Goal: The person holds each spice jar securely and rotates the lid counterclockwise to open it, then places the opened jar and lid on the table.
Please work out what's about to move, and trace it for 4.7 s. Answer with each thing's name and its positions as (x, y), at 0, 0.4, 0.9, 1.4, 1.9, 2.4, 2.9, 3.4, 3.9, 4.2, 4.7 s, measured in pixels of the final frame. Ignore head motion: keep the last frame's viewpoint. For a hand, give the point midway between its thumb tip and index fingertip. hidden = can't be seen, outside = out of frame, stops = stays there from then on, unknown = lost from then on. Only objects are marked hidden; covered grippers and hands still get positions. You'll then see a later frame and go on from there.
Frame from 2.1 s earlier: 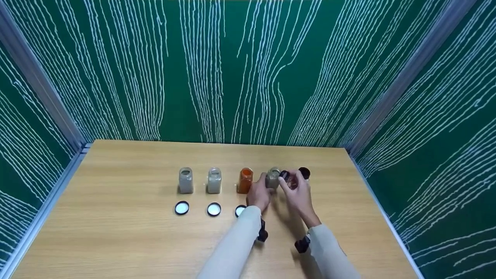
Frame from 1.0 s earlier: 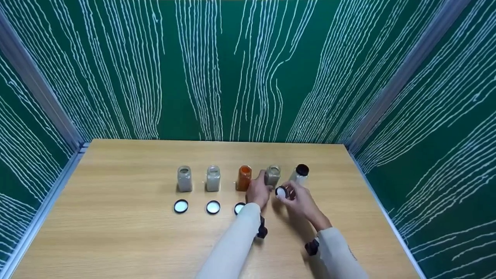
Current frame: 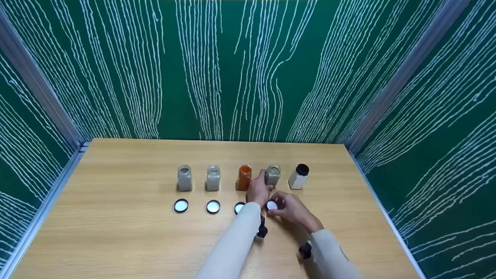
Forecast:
left hand: (280, 177) (280, 178) (280, 178) (280, 177) (279, 176) (279, 176) (282, 178) (297, 186) (305, 182) (307, 180) (309, 180)
right hand: (279, 206) (276, 207) (275, 207) (276, 207) (284, 197) (297, 182) (306, 179) (315, 172) (320, 167) stops

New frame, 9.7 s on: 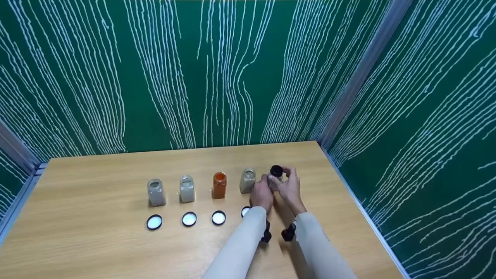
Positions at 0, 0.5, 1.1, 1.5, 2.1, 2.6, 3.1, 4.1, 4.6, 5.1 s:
black jar lid with white liner: (277, 170) (277, 170) (277, 171) (277, 169) (285, 169) (291, 176) (289, 185) (278, 202) stops
right hand: (287, 170) (287, 169) (287, 169) (288, 167) (294, 168) (297, 174) (297, 181) (286, 201) (281, 204) (279, 204)

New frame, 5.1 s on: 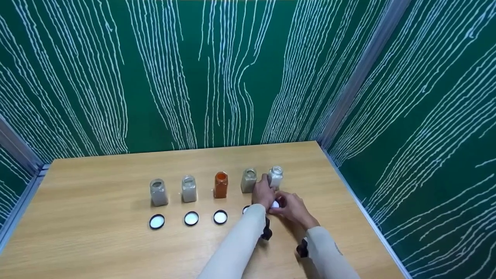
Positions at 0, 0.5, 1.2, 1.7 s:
left hand: (282, 180) (280, 179) (283, 184) (276, 190)
right hand: (280, 203) (284, 198) (290, 189) (291, 186)

